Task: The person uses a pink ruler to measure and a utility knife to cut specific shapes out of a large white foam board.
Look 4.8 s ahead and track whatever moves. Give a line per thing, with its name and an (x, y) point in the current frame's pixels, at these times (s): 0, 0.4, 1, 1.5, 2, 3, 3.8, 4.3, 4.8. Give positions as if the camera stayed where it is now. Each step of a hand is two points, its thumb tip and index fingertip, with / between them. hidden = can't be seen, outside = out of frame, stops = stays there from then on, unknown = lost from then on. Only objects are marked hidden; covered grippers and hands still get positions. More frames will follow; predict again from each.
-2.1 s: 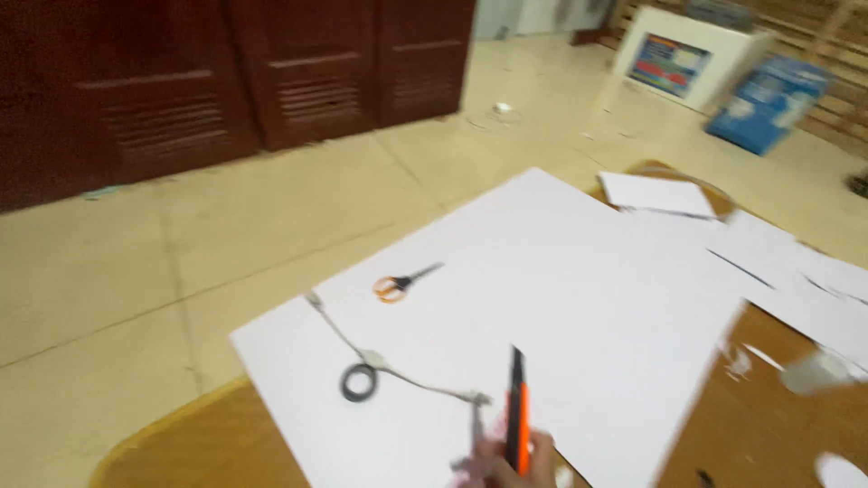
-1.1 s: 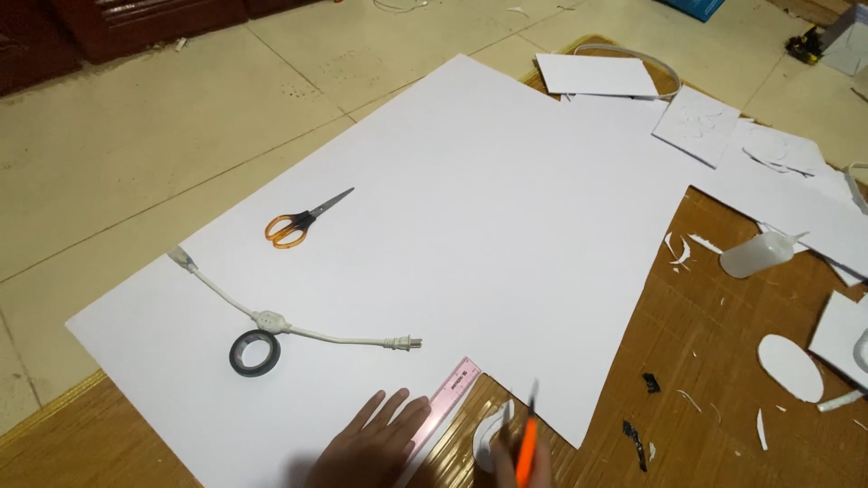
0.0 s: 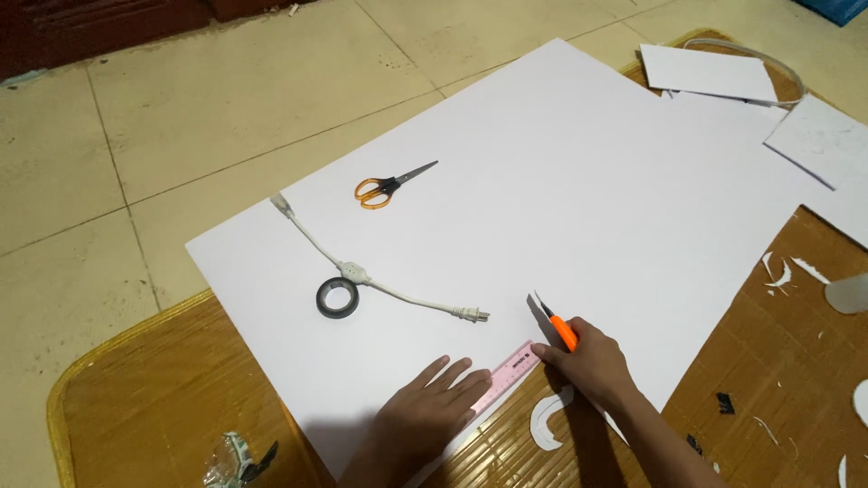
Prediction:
pink ruler: (491, 389) (490, 389) (498, 387) (500, 385) (498, 386) (452, 410) (450, 421) stops
left hand: (468, 410)/(483, 382) (467, 413)/(484, 382) (472, 414)/(488, 384) (472, 416)/(485, 394) (474, 414)/(486, 390) (351, 475)/outside outside unknown

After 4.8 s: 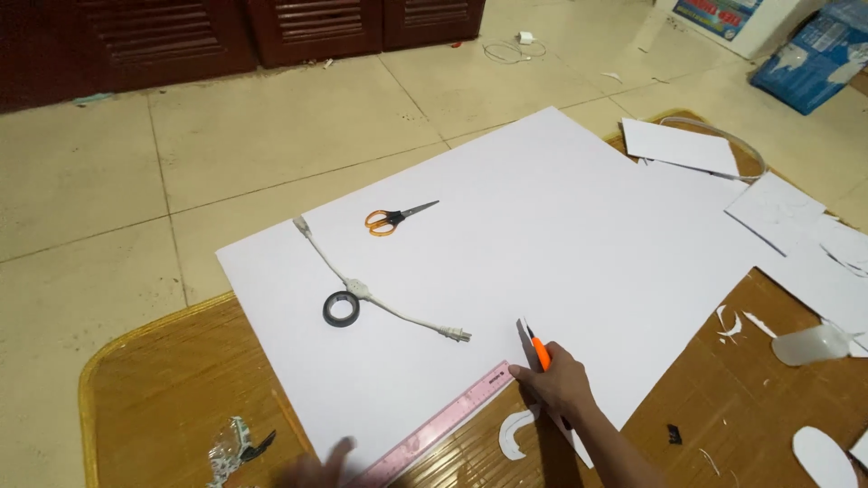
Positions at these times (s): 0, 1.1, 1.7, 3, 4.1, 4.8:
pink ruler: (434, 430) (466, 384) (436, 420) (436, 414) (438, 413) (436, 407)
orange and black utility knife: (541, 354) (526, 345) (534, 342) (434, 443) (433, 441) (429, 433)
left hand: (365, 460)/(348, 439) (325, 406)/(330, 390) (393, 456)/(327, 379) (389, 451)/(337, 381) (388, 453)/(338, 381) (379, 442)/(333, 376)
right hand: (513, 369)/(534, 366) (500, 360)/(522, 355) (516, 358)/(536, 349) outside/(374, 474) outside/(373, 474) (384, 471)/(373, 465)

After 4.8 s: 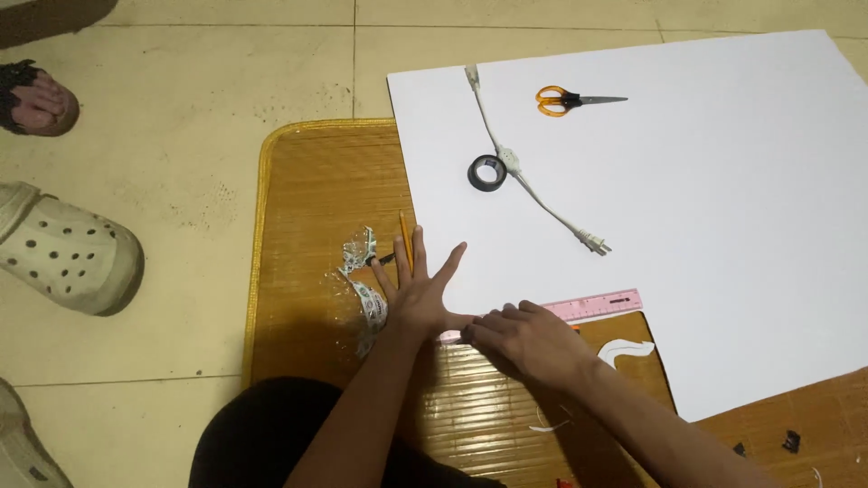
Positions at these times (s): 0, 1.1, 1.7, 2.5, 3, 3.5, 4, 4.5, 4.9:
orange and black utility knife: (537, 332) (518, 333) (531, 336) stops
left hand: (483, 318)/(459, 245) (480, 323)/(455, 240) (466, 334)/(455, 245) (459, 333)/(455, 247) stops

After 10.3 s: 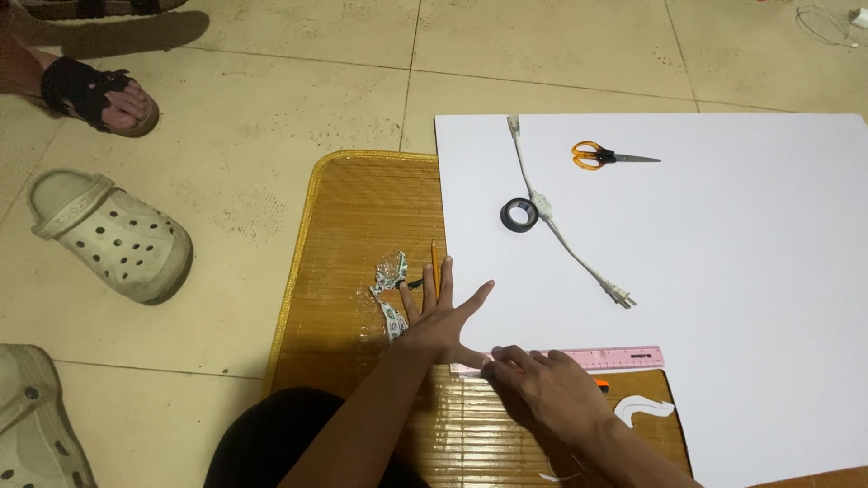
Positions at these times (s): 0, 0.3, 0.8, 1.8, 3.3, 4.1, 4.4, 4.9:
pink ruler: (572, 358) (575, 358) (575, 358) (575, 359) (571, 355) (550, 367) (558, 375) (601, 384)
orange and black utility knife: (556, 380) (559, 377) (561, 377) (563, 382) (586, 387) (745, 487) (648, 438) (625, 421)
left hand: (488, 373)/(488, 283) (484, 371)/(488, 282) (484, 371)/(486, 282) (456, 351)/(487, 281) (463, 351)/(486, 278) (481, 364)/(497, 289) (480, 370)/(532, 321) (536, 386)/(590, 384)
right hand: (513, 386)/(490, 359) (511, 385)/(493, 360) (513, 389)/(496, 359) (518, 388)/(500, 362) (554, 387)/(533, 354) (755, 451)/(753, 463) (672, 424)/(689, 419) (647, 422)/(676, 409)

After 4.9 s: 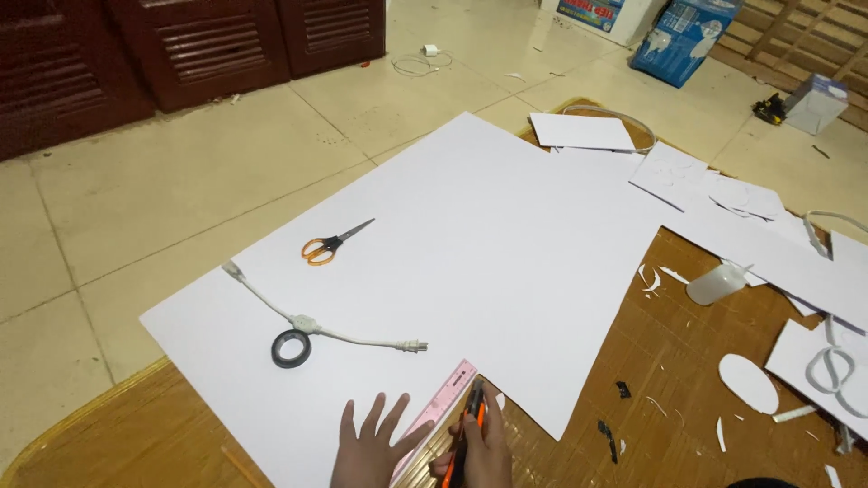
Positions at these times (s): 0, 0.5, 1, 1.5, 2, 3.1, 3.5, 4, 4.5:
orange and black utility knife: (465, 430) (509, 366) (475, 348) (474, 345) (473, 345) (455, 432) (453, 433) (452, 432) (432, 428)
left hand: (385, 473)/(426, 424) (385, 474)/(425, 422) (346, 459)/(423, 424) (350, 461)/(425, 424) (347, 461)/(425, 422) (378, 470)/(424, 423) (380, 477)/(422, 422) (376, 479)/(423, 423) (378, 469)/(415, 436)
right hand: (475, 417)/(488, 385) (490, 364)/(502, 366) (450, 373)/(476, 367) (451, 373)/(478, 364) (450, 372)/(477, 365) (469, 418)/(482, 386) (467, 416)/(481, 383) (466, 413)/(478, 381) (453, 411)/(476, 382)

